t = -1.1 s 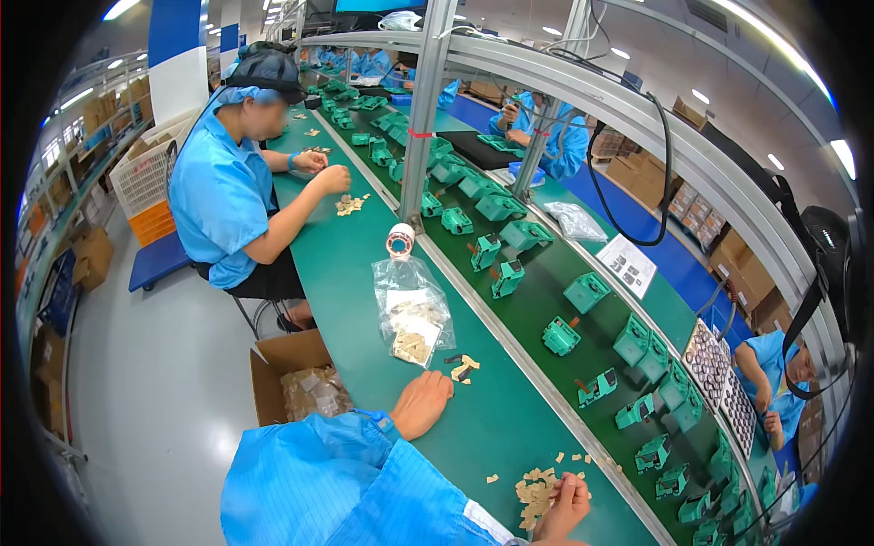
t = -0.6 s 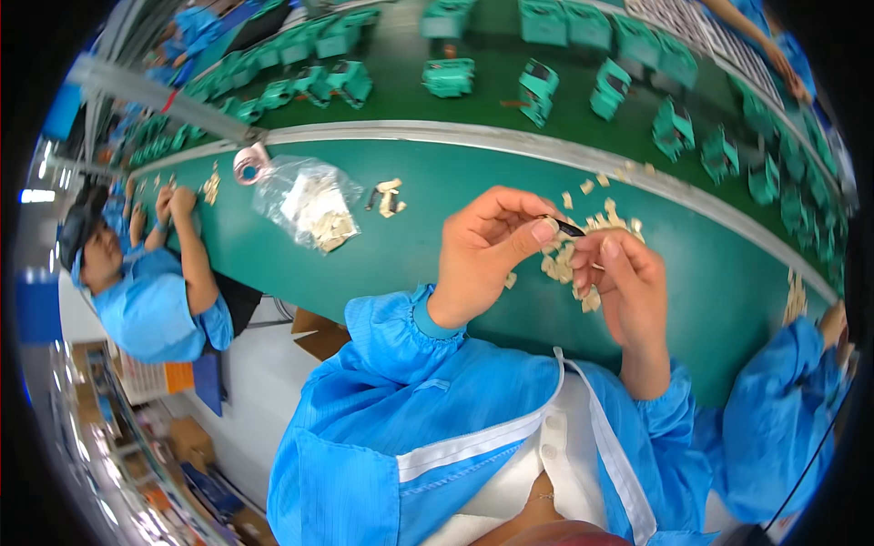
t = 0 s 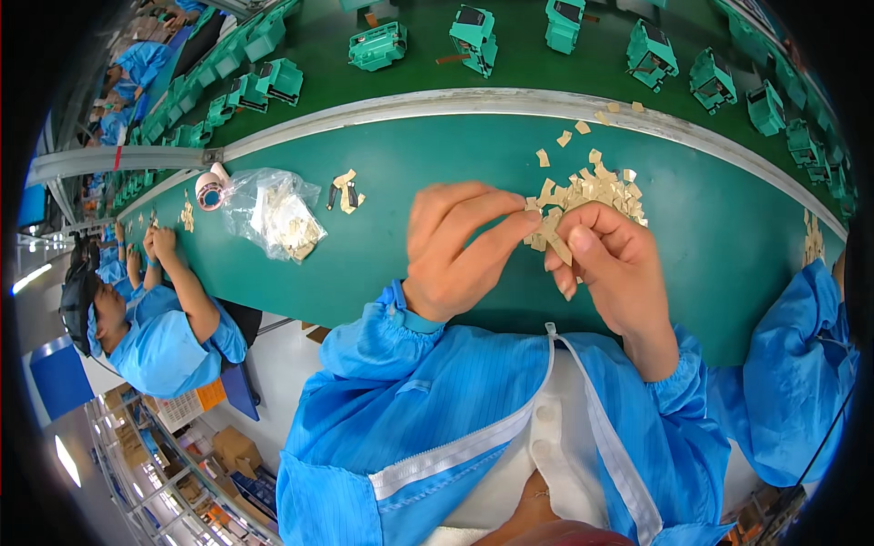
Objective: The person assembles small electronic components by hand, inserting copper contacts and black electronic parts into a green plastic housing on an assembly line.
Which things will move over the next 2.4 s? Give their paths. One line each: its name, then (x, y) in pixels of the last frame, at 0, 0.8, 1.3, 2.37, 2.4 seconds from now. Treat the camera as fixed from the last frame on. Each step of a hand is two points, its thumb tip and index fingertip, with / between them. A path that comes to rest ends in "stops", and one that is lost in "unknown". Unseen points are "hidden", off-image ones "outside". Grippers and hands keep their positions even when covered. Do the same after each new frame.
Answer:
small black part with beige backing: (559, 247) (565, 236) (568, 230) stops
left hand: (511, 229)/(530, 222) (545, 259)/(551, 230) (542, 241)/(555, 218) (548, 237)/(555, 220) (550, 238)/(556, 221)
right hand: (568, 235)/(553, 236) (566, 244)/(576, 234) (565, 238)/(578, 217) (574, 251)/(572, 228) (574, 255)/(571, 230)

